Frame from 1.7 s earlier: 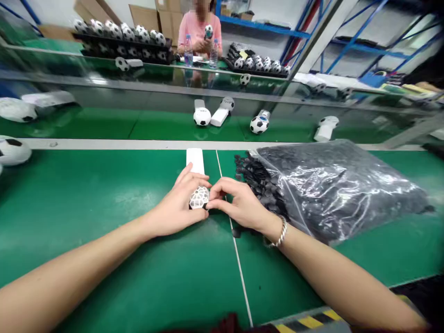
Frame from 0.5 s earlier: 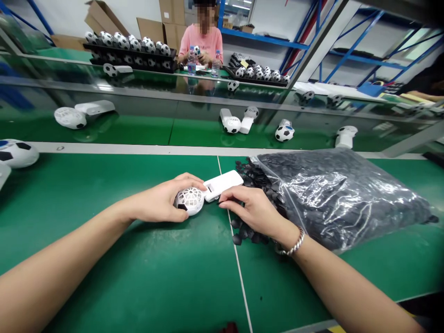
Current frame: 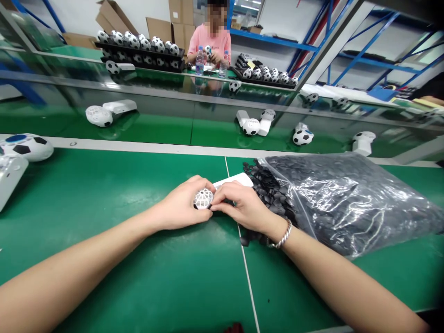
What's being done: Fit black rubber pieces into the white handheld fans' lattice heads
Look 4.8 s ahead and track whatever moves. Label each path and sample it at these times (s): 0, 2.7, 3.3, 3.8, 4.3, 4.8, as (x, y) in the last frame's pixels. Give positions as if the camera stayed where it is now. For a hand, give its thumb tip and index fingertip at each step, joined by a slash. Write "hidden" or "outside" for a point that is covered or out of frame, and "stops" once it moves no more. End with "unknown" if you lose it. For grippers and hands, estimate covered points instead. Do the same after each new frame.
white handheld soccer-ball fan: hidden (211, 235) (194, 196) (199, 197) (192, 200) (194, 205)
black rubber piece: hidden hidden hidden hidden (238, 194) (233, 204)
right hand: (211, 208)/(214, 208) (221, 234)/(214, 216) (252, 186)/(244, 186) (241, 196)/(241, 197) (246, 195)/(237, 194) (239, 203)/(234, 204)

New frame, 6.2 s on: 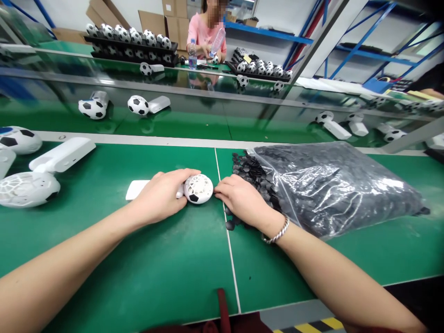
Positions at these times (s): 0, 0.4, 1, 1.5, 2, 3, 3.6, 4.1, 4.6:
white handheld soccer-ball fan: (185, 190) (185, 187) (186, 185) (188, 187) (191, 187) (195, 187) (195, 188) (194, 181) (203, 189)
black rubber piece: (194, 198) (187, 196) (183, 193) hidden hidden hidden hidden hidden hidden
black rubber piece: (215, 192) (214, 192) (201, 196) (193, 206) (187, 207) hidden hidden hidden hidden
black rubber piece: hidden hidden hidden hidden hidden (207, 205) (201, 208) (190, 198) (186, 204)
black rubber piece: hidden hidden hidden hidden hidden hidden hidden (230, 210) (214, 201)
left hand: (184, 194)/(201, 175) (186, 199)/(204, 175) (205, 203)/(204, 178) (199, 212)/(207, 182) (193, 212)/(209, 189) (207, 212)/(210, 195) (203, 219)/(208, 193) (191, 205)/(205, 180) (187, 212)/(208, 185)
right hand: (216, 195)/(214, 195) (218, 194)/(215, 195) (202, 197)/(209, 188) (232, 193)/(230, 190) (232, 191)/(226, 190) (205, 208)/(210, 199) (220, 222)/(220, 210) (233, 217)/(230, 213) (217, 201)/(212, 201)

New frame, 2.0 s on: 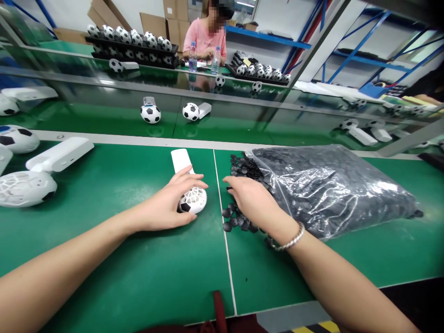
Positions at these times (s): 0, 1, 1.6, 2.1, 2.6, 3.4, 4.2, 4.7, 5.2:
white handheld soccer-ball fan: (189, 188) (191, 188) (192, 187) (190, 180) (196, 190) (199, 189) (198, 190) (200, 188) (201, 187)
black rubber piece: hidden (204, 206) (198, 209) (188, 199) (184, 204) hidden hidden hidden hidden
black rubber piece: hidden hidden hidden (227, 211) (211, 202) (202, 203) stops
left hand: (190, 213)/(207, 190) (204, 213)/(208, 196) (201, 220)/(206, 194) (188, 206)/(202, 181) (185, 212)/(205, 186) (199, 206)/(204, 190) stops
right hand: (230, 192)/(224, 191) (202, 209)/(207, 200) (218, 223)/(218, 211) (231, 218)/(228, 214) (215, 202)/(209, 202) (202, 202)/(204, 202) (202, 204)/(206, 203) (202, 203)/(208, 203) (202, 202)/(201, 203)

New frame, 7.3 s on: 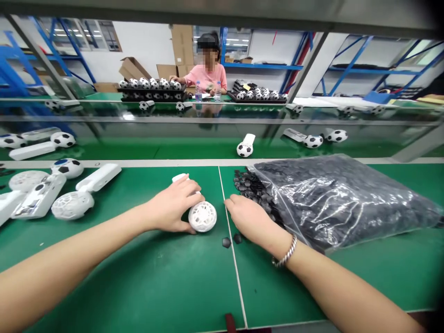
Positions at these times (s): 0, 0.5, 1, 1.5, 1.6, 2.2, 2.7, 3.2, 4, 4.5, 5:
white handheld soccer-ball fan: (196, 207) (202, 217) (198, 205) (199, 204) (200, 203) (197, 205) (196, 203) (197, 202) (203, 203) stops
black rubber piece: hidden (232, 194) (211, 211) (210, 211) (210, 210) (197, 214) (196, 214) (194, 212) hidden hidden hidden
black rubber piece: (226, 242) (226, 242) (226, 242) (226, 242) (226, 242) (223, 230) (211, 219) (209, 216) (200, 225) (193, 223) hidden
black rubber piece: hidden hidden hidden hidden hidden hidden hidden hidden (236, 202) (217, 214) (211, 221)
left hand: (195, 230)/(203, 203) (211, 224)/(206, 198) (210, 217)/(208, 191) (210, 214)/(208, 191) (210, 214)/(208, 192) (191, 205)/(213, 196) (213, 228)/(213, 194) (214, 220)/(214, 197) (208, 229)/(218, 205) (199, 227)/(218, 209) (213, 226)/(218, 211)
right hand: (233, 210)/(229, 212) (233, 196)/(231, 197) (213, 211)/(214, 213) (212, 211)/(218, 204) (214, 211)/(219, 204) (223, 236)/(225, 235) (213, 219)/(217, 220) (209, 218)/(217, 207) (234, 203)/(232, 202) (220, 218)/(214, 217) (213, 222)/(211, 220)

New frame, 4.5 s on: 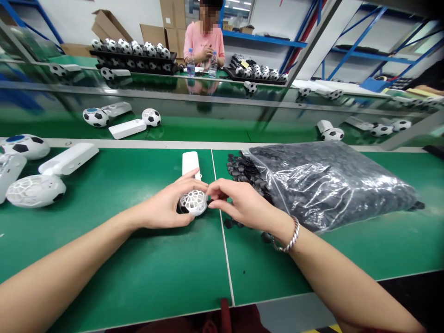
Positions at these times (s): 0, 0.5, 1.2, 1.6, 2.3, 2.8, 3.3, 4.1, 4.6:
black rubber piece: (209, 201) (202, 207) (199, 210) (191, 210) hidden hidden hidden hidden hidden
black rubber piece: hidden hidden hidden (230, 180) (204, 194) (206, 197) (202, 202) (196, 203) (195, 202)
left hand: (189, 213)/(210, 195) (204, 212)/(210, 197) (201, 220)/(209, 194) (191, 220)/(201, 195) (183, 211)/(201, 191) (189, 210)/(202, 191) (189, 210)/(202, 191) (198, 210)/(201, 190) (195, 207)/(201, 193)
right hand: (211, 204)/(205, 204) (204, 208)/(202, 207) (232, 195)/(232, 190) (234, 183)/(228, 186) (212, 195)/(202, 196) (211, 199)/(205, 199) (206, 201)/(202, 202) (200, 204)/(197, 204) (199, 202)/(198, 204)

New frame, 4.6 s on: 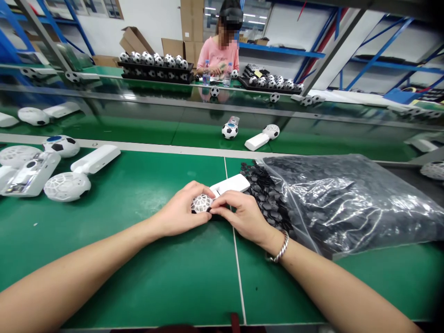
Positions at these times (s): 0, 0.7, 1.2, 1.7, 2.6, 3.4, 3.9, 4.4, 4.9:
white handheld soccer-ball fan: (212, 197) (185, 105) (181, 118) stops
white handheld soccer-ball fan: (80, 172) (80, 172) (80, 172) (113, 192) (207, 201) (209, 199) (210, 199) (205, 192) (202, 189)
black rubber piece: hidden hidden hidden hidden (227, 200) (221, 205) (220, 205) (208, 203) (202, 199)
left hand: (209, 215)/(216, 201) (196, 132)/(194, 124) (148, 155)/(144, 137) (108, 218)/(126, 184) (220, 213)/(215, 180) (224, 214)/(220, 189) (221, 209)/(220, 186) (199, 196)/(222, 181) (195, 191)/(220, 181)
right hand: (213, 209)/(212, 212) (245, 191)/(247, 180) (254, 189)/(249, 190) (243, 192)/(236, 193) (229, 201)/(226, 202) (225, 208)/(231, 197) (233, 200)/(235, 194) (242, 204)/(237, 203) (251, 197)/(244, 198)

